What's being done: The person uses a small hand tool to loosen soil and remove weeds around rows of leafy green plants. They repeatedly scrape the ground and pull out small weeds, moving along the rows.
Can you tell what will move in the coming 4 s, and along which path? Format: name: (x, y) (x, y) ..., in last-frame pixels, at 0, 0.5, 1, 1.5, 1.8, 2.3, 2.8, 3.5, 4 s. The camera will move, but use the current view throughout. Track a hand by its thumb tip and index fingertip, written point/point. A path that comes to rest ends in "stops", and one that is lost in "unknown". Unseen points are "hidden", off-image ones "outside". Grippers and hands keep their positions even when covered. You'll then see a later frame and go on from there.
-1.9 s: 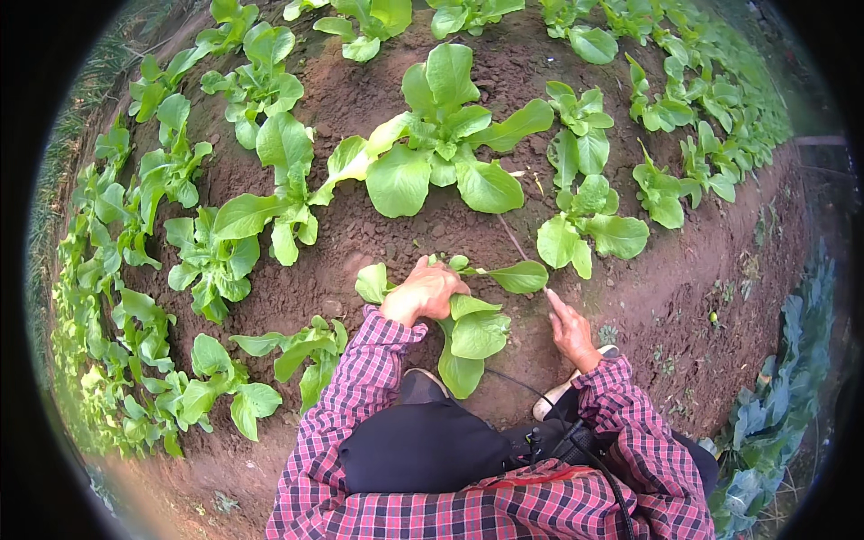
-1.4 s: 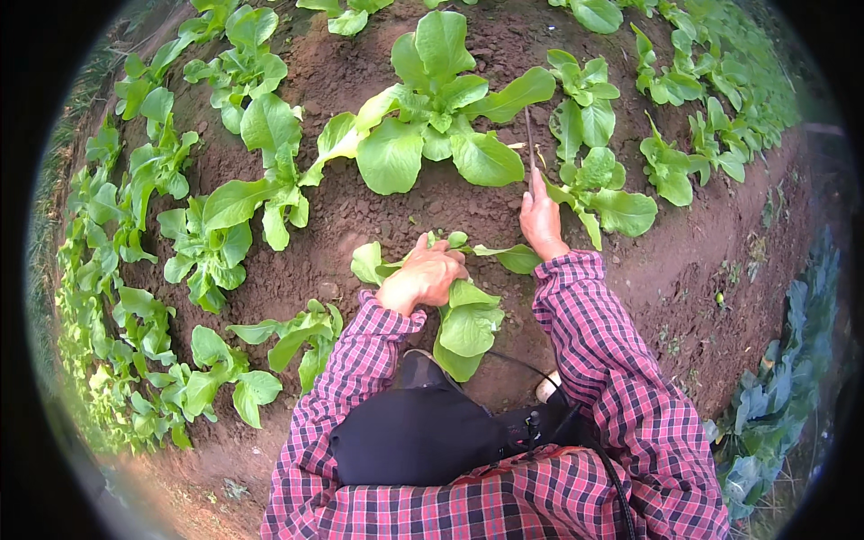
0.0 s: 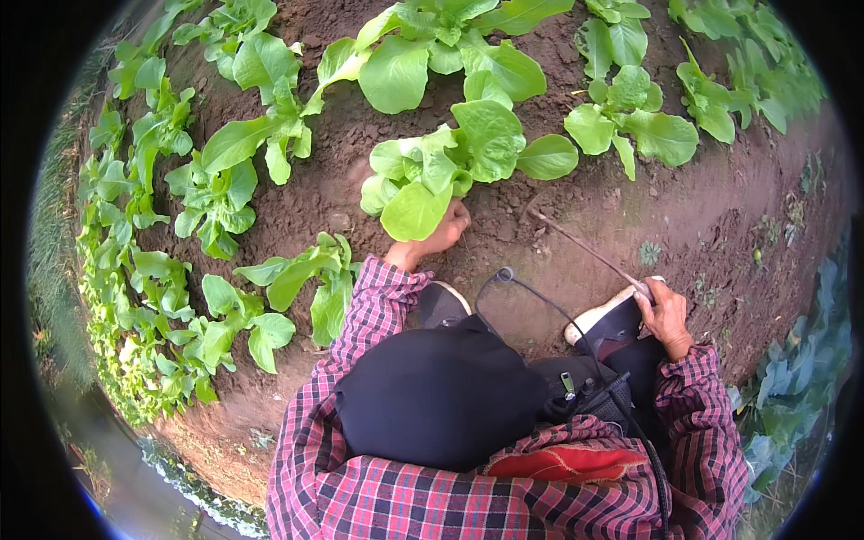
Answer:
thin metal weeding hoe with wooden handle: (601, 258) (568, 235) (608, 194) (698, 229) (680, 154) (654, 111) (667, 159) (600, 90) (646, 140)
left hand: (463, 222)/(466, 217) (459, 219)/(472, 172) (475, 229)/(479, 188) (534, 202)/(559, 177) (562, 114)/(556, 92) (552, 81)/(538, 80) (569, 74)/(556, 74) (577, 80)/(581, 82) (577, 76)/(583, 80)
right hand: (634, 297)/(642, 280) (619, 256)/(610, 235) (643, 251)/(643, 227) (712, 276)/(715, 256) (678, 191)/(688, 168) (651, 163)/(662, 137) (666, 215)/(678, 188) (632, 159)/(631, 129) (668, 206)/(670, 178)

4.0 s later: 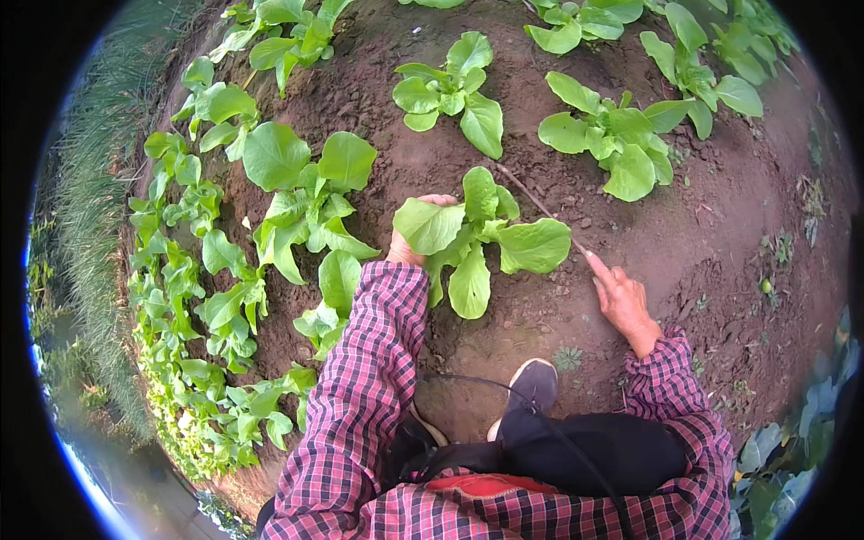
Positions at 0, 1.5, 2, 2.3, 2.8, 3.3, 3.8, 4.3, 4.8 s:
thin metal weeding hoe with wooden handle: (553, 219) (525, 22) (558, 158) (526, 52) (432, 88) (404, 48) (417, 148) (398, 55) (395, 117)
left hand: (426, 201)/(438, 198) (423, 226)/(413, 229) (428, 227)/(425, 228) (434, 234)/(429, 235) (439, 231)/(439, 234) (443, 227)/(443, 233) (447, 228)/(451, 232) (447, 226)/(444, 233) (446, 217)/(448, 220)
right hand: (598, 287)/(590, 256) (527, 58)/(532, 38) (561, 219)/(569, 181) (534, 100)/(542, 73) (431, 150)/(447, 113) (410, 89)/(410, 61) (436, 209)/(435, 170) (415, 103)/(414, 70) (441, 170)/(417, 135)

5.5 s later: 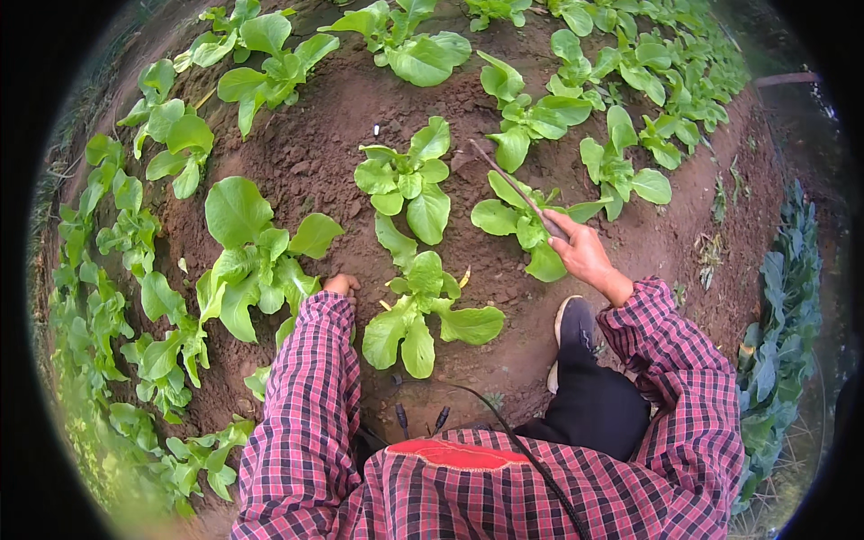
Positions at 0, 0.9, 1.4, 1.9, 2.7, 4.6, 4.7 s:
thin metal weeding hoe with wooden handle: (527, 198) (561, 172) (531, 233) (522, 192) (578, 194) (585, 160) (588, 157)
left hand: (352, 284)/(345, 284) (547, 220)/(519, 201) (568, 308)/(567, 277) (537, 280)/(532, 256) (547, 200)/(536, 180) (473, 401)/(450, 361) (470, 403)/(446, 364)
right hand: (552, 238)/(545, 208) (584, 197)/(571, 173) (567, 274)/(554, 248) (561, 230)/(547, 205) (591, 230)/(589, 203) (581, 197)/(588, 177) (580, 193)/(587, 173)

